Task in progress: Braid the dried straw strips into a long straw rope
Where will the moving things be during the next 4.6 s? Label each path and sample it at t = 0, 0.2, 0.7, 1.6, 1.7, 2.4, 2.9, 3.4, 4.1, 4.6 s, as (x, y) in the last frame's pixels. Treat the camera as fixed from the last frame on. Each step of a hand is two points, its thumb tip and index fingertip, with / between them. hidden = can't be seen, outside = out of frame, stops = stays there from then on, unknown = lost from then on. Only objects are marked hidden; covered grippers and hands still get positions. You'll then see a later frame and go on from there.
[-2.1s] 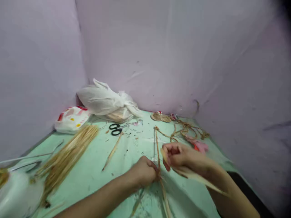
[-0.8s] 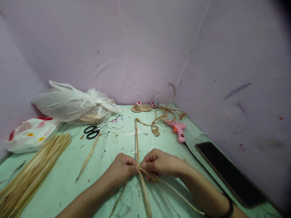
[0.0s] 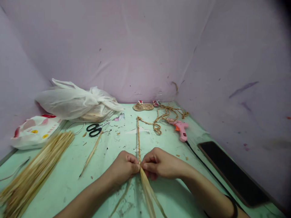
left hand: (139, 169)/(137, 172) (141, 168)/(138, 172) (140, 167)/(141, 174) (145, 170)/(142, 178) (141, 162)/(140, 159) (144, 166)/(145, 174) (146, 168)/(145, 174) (142, 171)/(139, 176) (137, 174)/(139, 176) (144, 171)/(139, 175)
right hand: (144, 170)/(146, 177) (139, 168)/(143, 171) (139, 168)/(145, 170) (137, 170)/(141, 171) (138, 171)/(141, 171) (142, 169)/(144, 168) (142, 168)/(143, 168) (142, 173)/(144, 171) (144, 190)/(139, 184) (143, 161)/(143, 163)

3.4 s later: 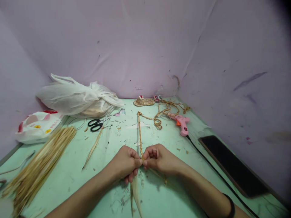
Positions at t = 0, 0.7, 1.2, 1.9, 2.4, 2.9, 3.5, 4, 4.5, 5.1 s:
left hand: (142, 163)/(140, 168) (138, 166)/(140, 168) (144, 163)/(139, 168) (136, 173)/(133, 181) (145, 164)/(140, 173) (140, 169)/(138, 172) (141, 170)/(141, 173) (142, 170)/(140, 175) (143, 180)/(141, 190) (146, 169)/(144, 173)
right hand: (142, 166)/(144, 163) (144, 181)/(139, 175) (143, 154)/(143, 156) (141, 165)/(142, 168) (142, 164)/(145, 168) (148, 167)/(145, 170) (145, 169)/(147, 178) (143, 167)/(146, 171) (141, 167)/(143, 171) (140, 165)/(143, 170)

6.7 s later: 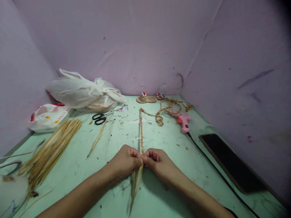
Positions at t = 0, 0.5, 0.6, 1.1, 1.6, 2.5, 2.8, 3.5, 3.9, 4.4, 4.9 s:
dried straw strip: (97, 138) (97, 138) (97, 138) (97, 138) (97, 138) (121, 170) (119, 174) (138, 190) (151, 189) (160, 187) (164, 188)
left hand: (141, 163)/(138, 167) (132, 164)/(128, 171) (123, 165)/(121, 170) (79, 115)/(75, 107) (98, 131)/(95, 135) (135, 159)/(134, 166) (138, 160)/(129, 168) (146, 163)/(141, 168) (148, 163)/(144, 160) (143, 161)/(137, 163) (141, 162)/(140, 162)

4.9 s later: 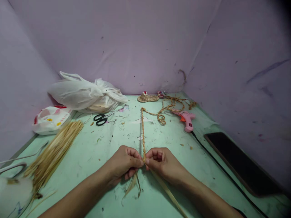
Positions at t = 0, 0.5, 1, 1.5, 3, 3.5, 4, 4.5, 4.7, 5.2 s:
dried straw strip: (167, 191) (169, 190) (172, 195) hidden hidden hidden hidden hidden hidden hidden
left hand: (143, 164)/(141, 164) (146, 161)/(142, 165) (145, 163)/(142, 168) (145, 165)/(145, 168) (136, 182)/(140, 180) (143, 159)/(145, 162) (144, 167)/(141, 171) (146, 167)/(143, 175) (146, 168)/(141, 175) (148, 168)/(140, 175)
right hand: (142, 163)/(145, 163) (144, 163)/(146, 162) (148, 162)/(148, 166) (152, 182)/(143, 180) (142, 164)/(143, 169) (141, 162)/(147, 170) (148, 167)/(146, 173) (147, 180)/(144, 184) (144, 186)/(141, 184) (143, 163)/(143, 167)

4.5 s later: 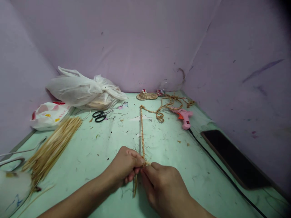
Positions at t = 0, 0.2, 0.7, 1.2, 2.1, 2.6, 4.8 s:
left hand: (144, 161)/(140, 170) (144, 162)/(138, 169) (145, 162)/(138, 169) (138, 167)/(134, 178) (143, 165)/(141, 171) (138, 167)/(138, 173) unknown
right hand: (145, 174)/(142, 178) (142, 180)/(138, 178) (141, 158)/(141, 162) (141, 163)/(144, 165) (141, 164)/(143, 165) (146, 167)/(147, 175) (139, 103)/(143, 106)

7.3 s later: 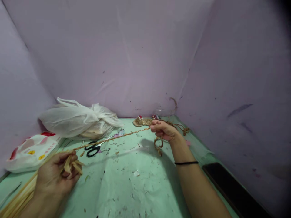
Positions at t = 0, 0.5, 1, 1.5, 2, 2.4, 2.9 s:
braided straw rope: (125, 134) (134, 134) (143, 139) (153, 145) (154, 144) (157, 147) (153, 146)
right hand: (152, 131)/(156, 127) (166, 119)/(167, 119) (126, 140)/(129, 140) (123, 138)/(125, 140) (127, 140)/(126, 140) (121, 148)/(127, 141) (119, 141)/(119, 142)

